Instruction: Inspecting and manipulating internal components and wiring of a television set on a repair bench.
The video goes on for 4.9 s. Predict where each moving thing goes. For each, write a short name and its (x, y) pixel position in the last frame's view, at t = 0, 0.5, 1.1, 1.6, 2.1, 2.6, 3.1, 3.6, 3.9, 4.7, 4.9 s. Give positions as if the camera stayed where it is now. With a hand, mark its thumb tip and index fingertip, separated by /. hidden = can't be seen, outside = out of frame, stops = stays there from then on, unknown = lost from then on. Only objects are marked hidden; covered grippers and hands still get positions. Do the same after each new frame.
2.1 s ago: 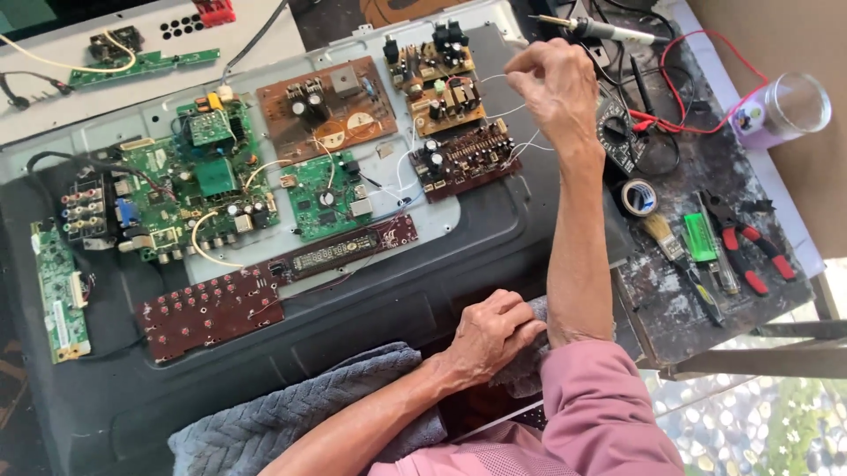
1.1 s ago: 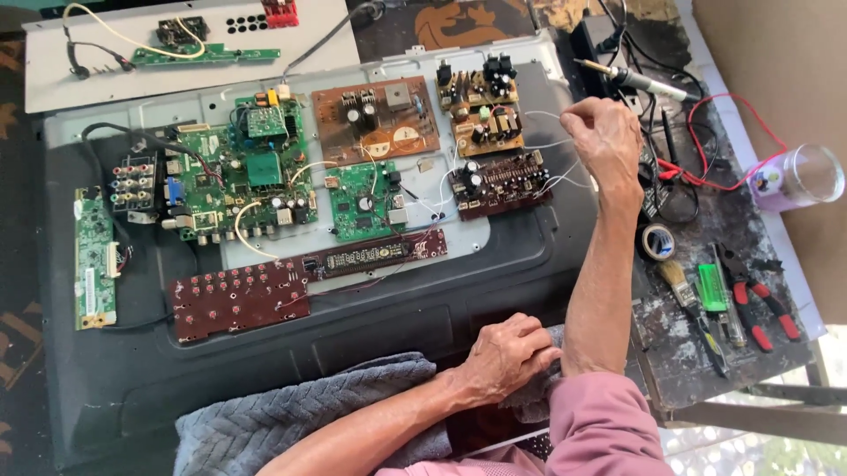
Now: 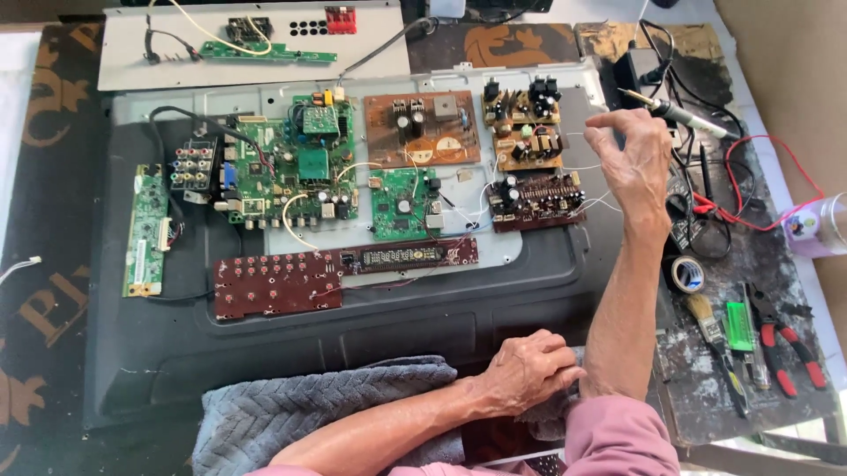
right hand: (592, 133)/(587, 127) (545, 152)/(545, 139) (546, 153)/(541, 143) (543, 150)/(540, 141) (545, 148)/(537, 140) (544, 142)/(528, 147) (552, 140)/(540, 154) (551, 144)/(538, 152) (546, 141)/(538, 152) (534, 148)/(536, 139) (533, 149)/(536, 142)

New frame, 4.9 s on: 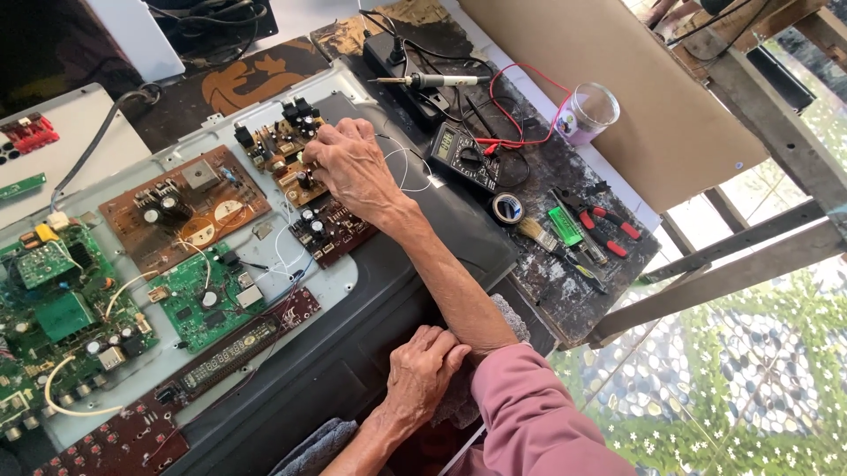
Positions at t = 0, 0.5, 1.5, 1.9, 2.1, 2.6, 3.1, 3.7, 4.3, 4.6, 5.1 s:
left hand: (466, 342)/(450, 351) (465, 342)/(450, 352) (466, 342)/(452, 350) (466, 342)/(451, 352) (469, 342)/(453, 352) (469, 344)/(453, 346) (469, 345)/(453, 348) (470, 343)/(453, 345) (445, 336)/(449, 325) (425, 331)/(433, 309) (433, 336)/(403, 309)
right hand: (315, 171)/(312, 164) (317, 170)/(311, 163) (315, 171)/(310, 164) (317, 173)/(311, 164) (316, 169)/(307, 157) (332, 158)/(330, 148) (330, 168)/(324, 152) (333, 162)/(321, 147) unknown

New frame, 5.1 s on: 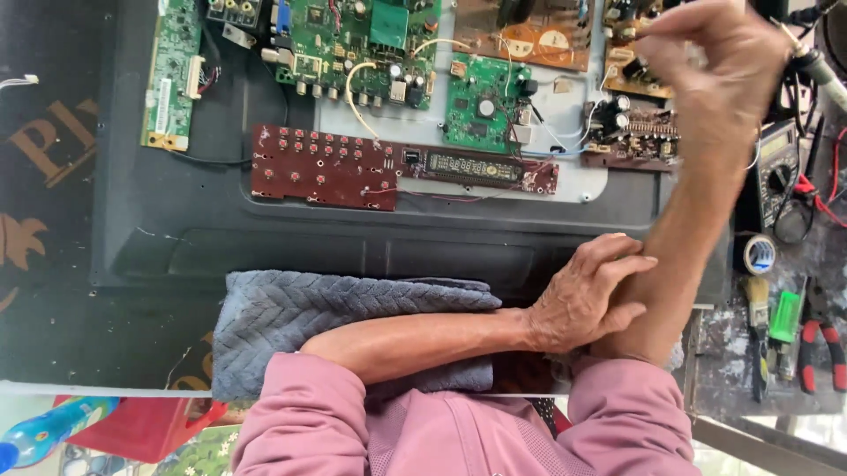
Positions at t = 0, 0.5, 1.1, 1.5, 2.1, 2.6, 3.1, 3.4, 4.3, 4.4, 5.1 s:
short white wire with black tip: (543, 122) (543, 122) (543, 122) (541, 124) (540, 123) (544, 125) (539, 120) (541, 121) (555, 101) (557, 98) (583, 88)
left hand: (640, 303)/(646, 261) (653, 357)/(675, 313) (656, 349)/(672, 327) (656, 347)/(670, 325) (656, 348)/(667, 326) (656, 350)/(662, 329) (660, 356)/(666, 331) (657, 354)/(665, 331) (655, 346)/(666, 333) (653, 346)/(663, 332) (654, 339)/(656, 338)
right hand: (644, 41)/(646, 31) (554, 80)/(562, 70) (532, 96)/(547, 70) (528, 95)/(541, 78) (531, 91)/(544, 78) (548, 81)/(557, 69) (531, 132)/(555, 121) (547, 117)/(557, 119) (568, 115)/(576, 113) (571, 112)/(580, 110) (600, 103)/(603, 107)

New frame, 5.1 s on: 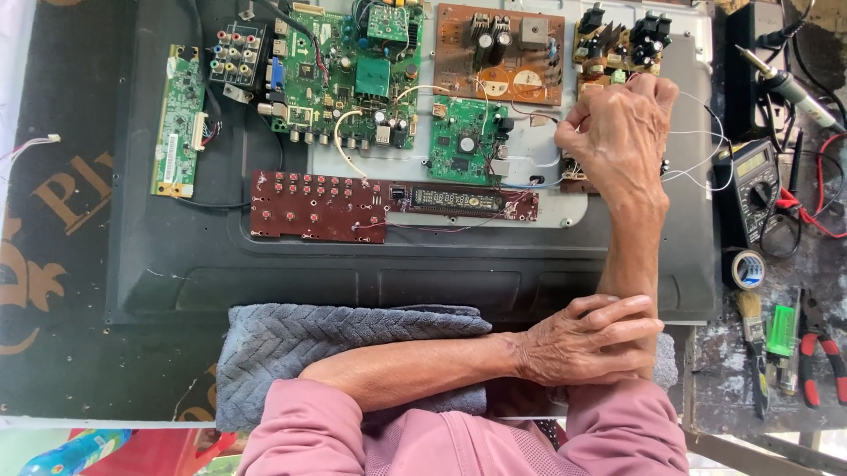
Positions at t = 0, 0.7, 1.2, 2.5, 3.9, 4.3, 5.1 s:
short white wire with black tip: (556, 120) (531, 150) stops
left hand: (637, 358)/(640, 358) (640, 370)/(646, 362) (636, 365)/(646, 358) (635, 377)/(622, 364) (637, 379)/(609, 360) (633, 381)/(615, 361) (626, 383)/(613, 362)
right hand: (574, 133)/(578, 136) (569, 96)/(574, 101) (636, 79)/(641, 76) (642, 99)/(642, 79) (632, 105)/(631, 83) stops

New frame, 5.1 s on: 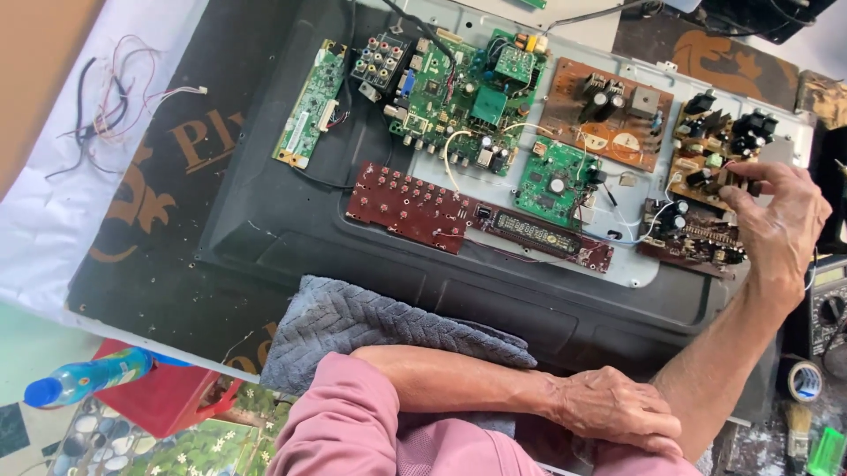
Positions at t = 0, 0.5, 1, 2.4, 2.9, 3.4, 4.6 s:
left hand: (669, 455)/(655, 431) (672, 456)/(655, 431) (673, 459)/(654, 432) (670, 451)/(661, 432) (653, 422)/(668, 421) (667, 425)/(667, 423) (698, 450)/(663, 431)

